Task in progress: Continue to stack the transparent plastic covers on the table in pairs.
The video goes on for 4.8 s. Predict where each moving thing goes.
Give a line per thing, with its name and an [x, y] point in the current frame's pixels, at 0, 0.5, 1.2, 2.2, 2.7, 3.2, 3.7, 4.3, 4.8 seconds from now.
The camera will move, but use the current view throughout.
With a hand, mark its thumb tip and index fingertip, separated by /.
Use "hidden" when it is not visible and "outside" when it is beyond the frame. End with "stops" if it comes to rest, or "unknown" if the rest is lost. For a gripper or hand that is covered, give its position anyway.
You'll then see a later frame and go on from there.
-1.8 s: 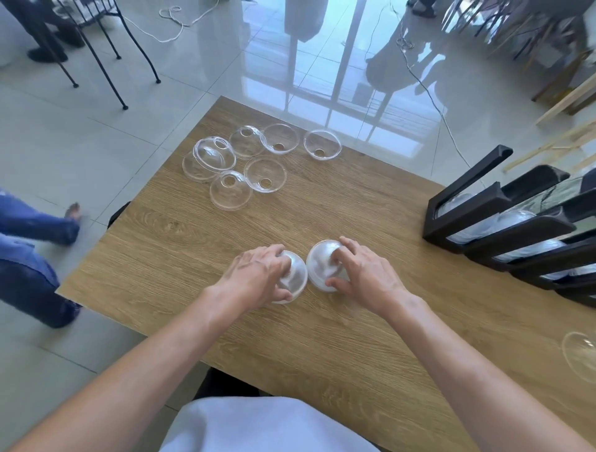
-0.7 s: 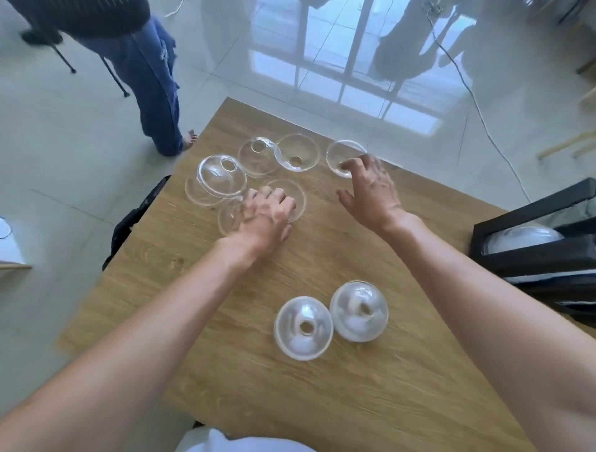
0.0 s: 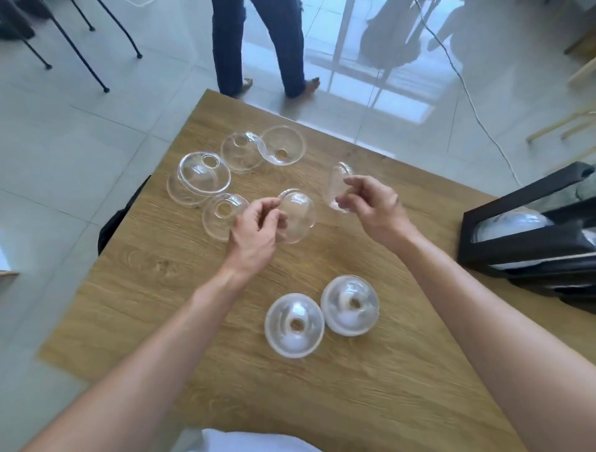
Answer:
clear plastic dome lid: [292, 216] [290, 257] [294, 260] [269, 302] hidden hidden hidden hidden hidden
clear plastic dome lid: [340, 187] [347, 245] [359, 258] [338, 300] hidden hidden hidden hidden hidden
clear plastic dome lid: [225, 216] [225, 216] [225, 216] [225, 216] [225, 216] [225, 216] [234, 225] [227, 227] [231, 251]
clear plastic dome lid: [282, 145] [282, 145] [282, 145] [282, 145] [282, 145] [282, 145] [278, 155] [296, 206] [309, 232]
left hand: [274, 213]/[280, 204] [294, 275]/[278, 224] [299, 288]/[293, 227] [279, 330]/[267, 276] [253, 295]/[234, 252] [238, 234]/[221, 209] [242, 249]/[226, 227] [240, 250]/[219, 226] [244, 281]/[220, 253]
right hand: [351, 197]/[346, 184] [343, 252]/[365, 212] [347, 282]/[367, 225] [329, 323]/[338, 267] [298, 287]/[313, 231] [283, 176]/[284, 154] [288, 163]/[288, 159] [285, 229]/[297, 178] [302, 267]/[306, 206]

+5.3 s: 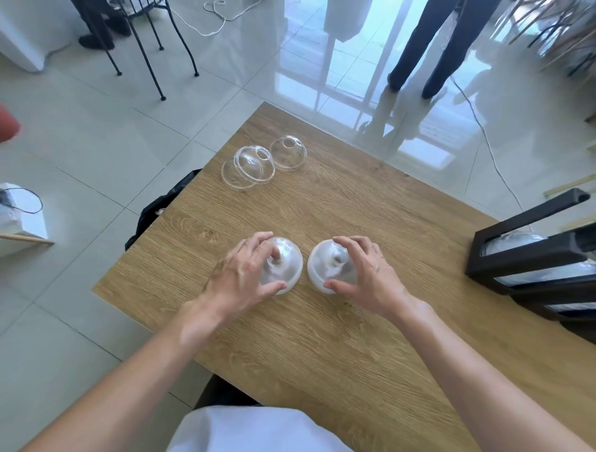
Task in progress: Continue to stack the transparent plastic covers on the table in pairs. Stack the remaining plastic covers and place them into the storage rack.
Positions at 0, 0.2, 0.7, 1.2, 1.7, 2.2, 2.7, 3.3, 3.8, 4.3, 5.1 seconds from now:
stack of clear dome lids: [331, 267] [331, 267] [331, 267] [331, 267] [331, 267] [331, 267] [331, 267] [331, 267] [331, 267] [331, 267] [342, 280]
clear plastic dome lid: [254, 163] [254, 163] [254, 163] [254, 163] [258, 163] [245, 170] [248, 172] [270, 189] [279, 259] [278, 262] hidden
clear plastic dome lid: [239, 173] [239, 173] [239, 173] [239, 173] [241, 173] [243, 173] [247, 173] [268, 191] hidden hidden hidden
clear plastic dome lid: [288, 153] [288, 153] [288, 153] [288, 153] [290, 155] [294, 165] [302, 178] [328, 198] [336, 249] [329, 260] hidden
left hand: [286, 287]/[276, 260] [285, 289]/[275, 262] [278, 237]/[264, 223] [259, 183]/[245, 157] [262, 183]/[255, 143] [256, 198]/[238, 151] [257, 193]/[245, 171] [276, 215]/[261, 187] [282, 289]/[271, 259] [283, 291]/[270, 265] [285, 288]/[273, 254]
right hand: [326, 283]/[335, 237] [326, 284]/[336, 237] [325, 228]/[331, 211] [297, 168]/[302, 149] [289, 170]/[296, 150] [289, 179]/[300, 161] [297, 194]/[309, 175] [323, 218]/[339, 195] [332, 272]/[348, 248] [322, 278]/[335, 258] [332, 299]/[350, 277]

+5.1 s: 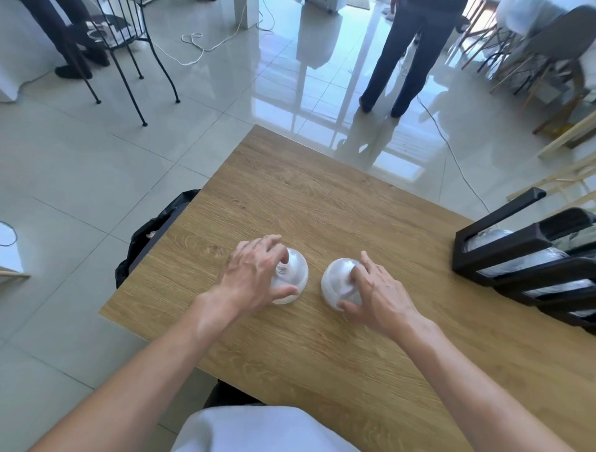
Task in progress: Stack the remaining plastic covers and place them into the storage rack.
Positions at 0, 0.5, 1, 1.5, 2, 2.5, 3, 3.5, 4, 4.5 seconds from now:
stack of clear dome lids: [344, 284] [353, 292] [356, 294] [361, 300] [362, 300] [363, 310] [373, 314] [460, 299] [587, 306] outside
left hand: [297, 293]/[282, 262] [328, 288]/[329, 263] [354, 302]/[355, 287] [354, 309]/[360, 294] [365, 312]/[370, 276] [361, 313]/[388, 280] [380, 315]/[402, 289] [466, 299]/[506, 281] outside outside
right hand: [338, 301]/[352, 280] [346, 318]/[377, 277] [335, 313]/[384, 278] [352, 326]/[395, 290] [350, 325]/[382, 284] [392, 321]/[382, 315] [400, 335]/[387, 328] [488, 328]/[485, 323] outside outside

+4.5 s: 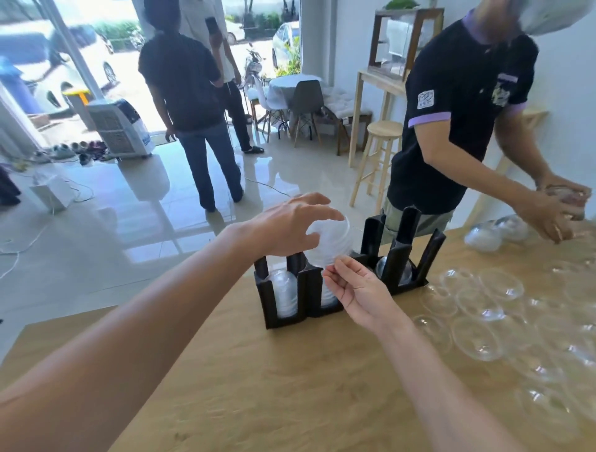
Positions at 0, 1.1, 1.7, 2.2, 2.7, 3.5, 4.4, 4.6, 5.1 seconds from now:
stack of clear dome lids: [327, 240] [325, 265] [327, 276] [329, 273] [321, 264] stops
left hand: [318, 233]/[343, 214] [321, 252]/[340, 241] [323, 262]/[340, 251] [326, 252]/[340, 246] [249, 318]/[255, 297] outside outside outside outside
right hand: [336, 264]/[332, 260] [328, 280]/[326, 277] [329, 289]/[325, 291] [337, 298]/[333, 299] [285, 336]/[284, 326] outside/[102, 447] outside/[99, 441] outside/[108, 435] outside

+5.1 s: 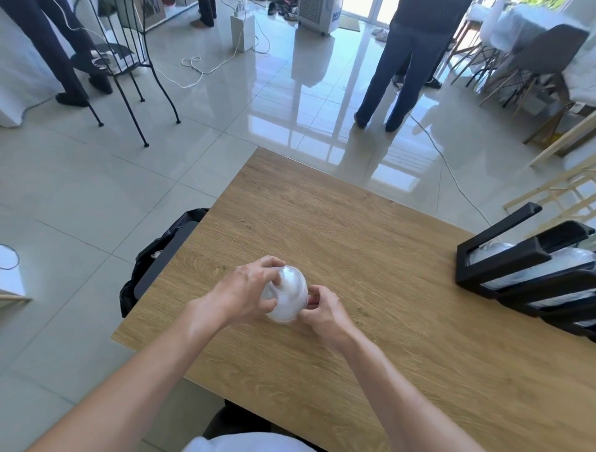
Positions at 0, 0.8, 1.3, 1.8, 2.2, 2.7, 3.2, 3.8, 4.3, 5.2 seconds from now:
stack of clear dome lids: [285, 294] [316, 291] [344, 300] [370, 314] [385, 319] [419, 320] [455, 334] [447, 334] [456, 332] outside
left hand: [275, 298]/[278, 286] [302, 289]/[308, 265] [335, 300]/[337, 268] [351, 316]/[360, 281] [366, 320]/[372, 286] [395, 321]/[400, 287] [425, 331]/[432, 299] [418, 330]/[430, 298] [426, 334]/[430, 296] [589, 262]/outside
right hand: [296, 315]/[303, 294] [321, 319]/[327, 288] [351, 325]/[346, 324] [364, 343]/[366, 338] [358, 350]/[376, 307] [382, 346]/[406, 307] [420, 361]/[439, 323] [435, 348]/[425, 344] [439, 352]/[430, 345] [581, 283]/[578, 275]

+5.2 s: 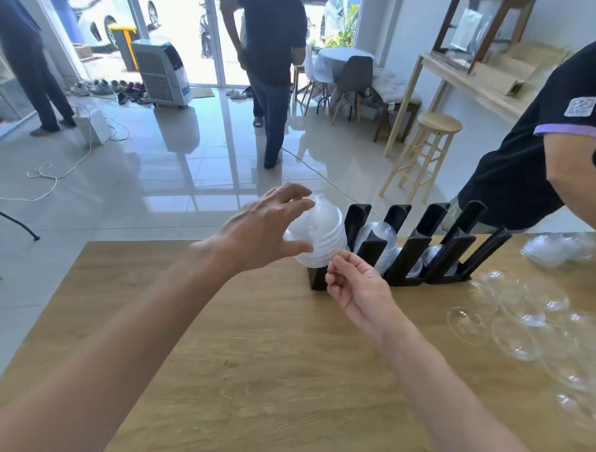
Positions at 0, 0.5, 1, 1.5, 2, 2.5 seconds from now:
stack of clear dome lids: [316, 232] [352, 201] [346, 220] [344, 237] [344, 242] [343, 244]
left hand: [313, 245]/[314, 201] [345, 208]/[359, 173] [337, 225]/[349, 198] [343, 232]/[343, 218] stops
right hand: [332, 259]/[329, 254] [352, 230]/[352, 228] [343, 245]/[343, 245] [338, 260]/[336, 257] [335, 266]/[334, 269] [344, 271]/[341, 276]

